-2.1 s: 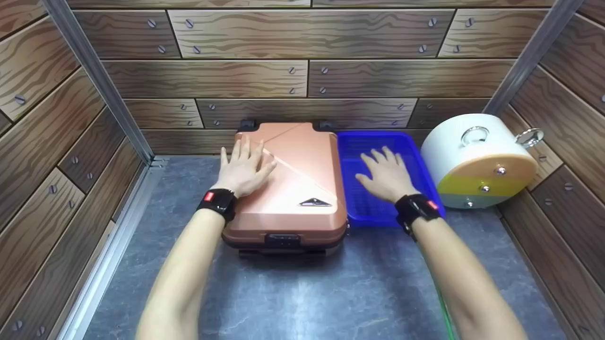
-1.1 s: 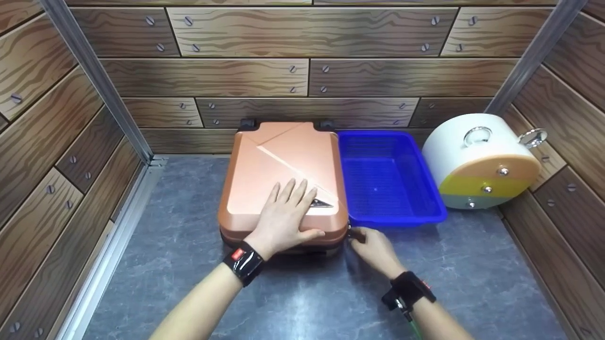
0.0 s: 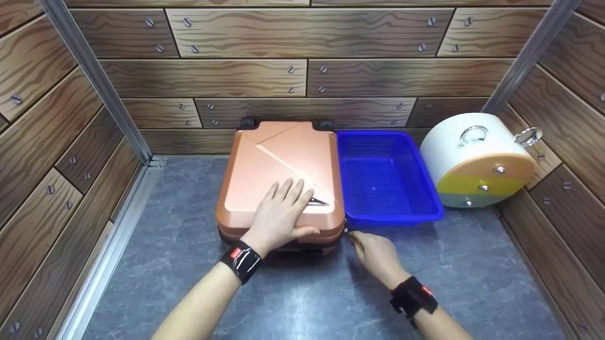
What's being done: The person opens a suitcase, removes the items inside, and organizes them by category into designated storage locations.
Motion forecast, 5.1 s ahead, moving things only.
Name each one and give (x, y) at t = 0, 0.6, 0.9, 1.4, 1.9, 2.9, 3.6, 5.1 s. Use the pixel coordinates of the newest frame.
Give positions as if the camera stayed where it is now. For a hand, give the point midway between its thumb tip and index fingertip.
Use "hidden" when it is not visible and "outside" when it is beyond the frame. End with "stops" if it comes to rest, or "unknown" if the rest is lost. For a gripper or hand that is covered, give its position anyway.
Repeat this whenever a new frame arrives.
right hand: (357, 240) (348, 254) (349, 253) (350, 254) (349, 253) (312, 261) (302, 260) unknown

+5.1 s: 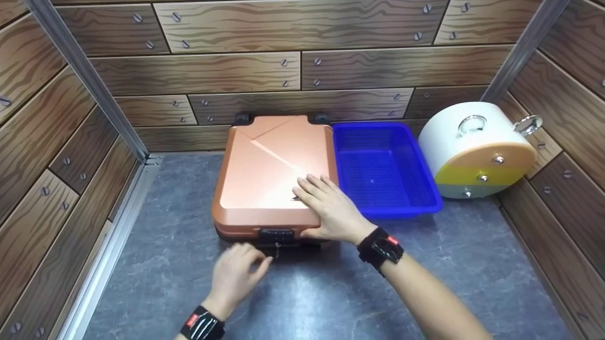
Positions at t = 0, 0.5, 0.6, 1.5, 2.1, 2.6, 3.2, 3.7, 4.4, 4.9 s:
left hand: (278, 255) (290, 255) (289, 255) (265, 252) (241, 250) (224, 242) (221, 228) (222, 213) (225, 197) (232, 171)

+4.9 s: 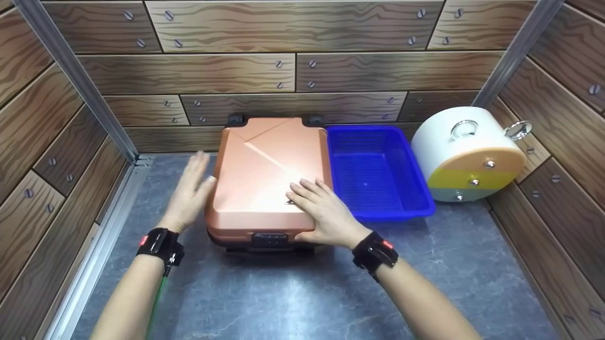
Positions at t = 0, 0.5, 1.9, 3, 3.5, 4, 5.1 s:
rose-gold hard-shell suitcase: (270, 180) (271, 181) (243, 198) (247, 181) (247, 183) (256, 177) (260, 175)
left hand: (225, 174) (250, 197) (253, 248) (284, 212) (196, 187) (212, 185) (287, 238)

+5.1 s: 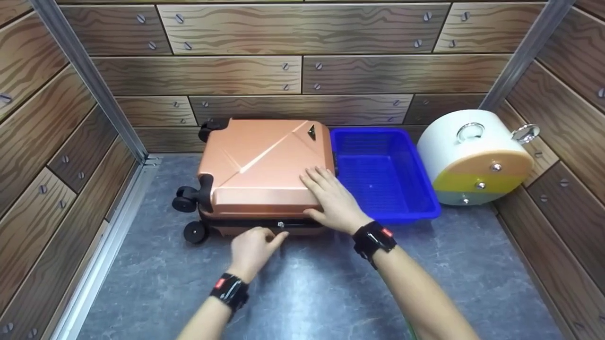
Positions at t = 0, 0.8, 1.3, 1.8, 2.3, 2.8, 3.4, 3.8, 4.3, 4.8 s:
left hand: (291, 238) (282, 233) (261, 235) (241, 236) (223, 234) (210, 228) (203, 216) (201, 214) (195, 207) (199, 174)

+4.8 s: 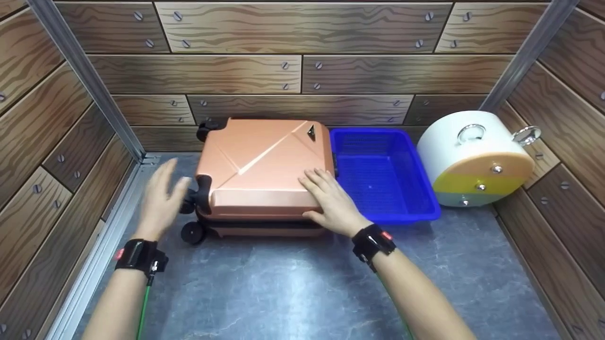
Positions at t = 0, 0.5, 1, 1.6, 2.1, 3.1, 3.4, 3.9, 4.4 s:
rose-gold hard-shell suitcase: (264, 176) (265, 175) (263, 178) (256, 180) (252, 184) (255, 184) stops
left hand: (197, 175) (246, 197) (246, 202) (250, 211) (258, 215) (197, 171) (198, 171) (202, 178) (223, 200)
right hand: (311, 199) (311, 199) (312, 201) (318, 193) (323, 181) (318, 186) (278, 215) (281, 211) (299, 198)

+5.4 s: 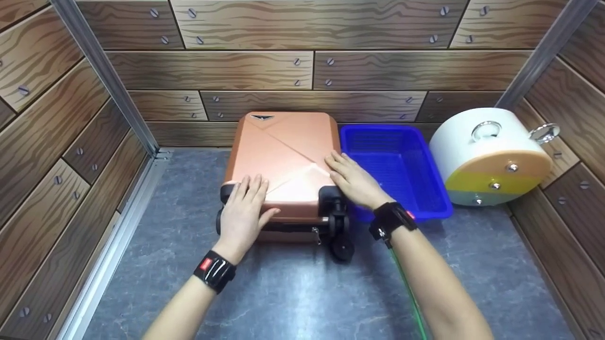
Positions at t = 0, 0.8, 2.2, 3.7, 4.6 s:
left hand: (283, 199) (325, 241) (316, 240) (235, 229) (233, 199)
right hand: (337, 169) (320, 182) (316, 193) stops

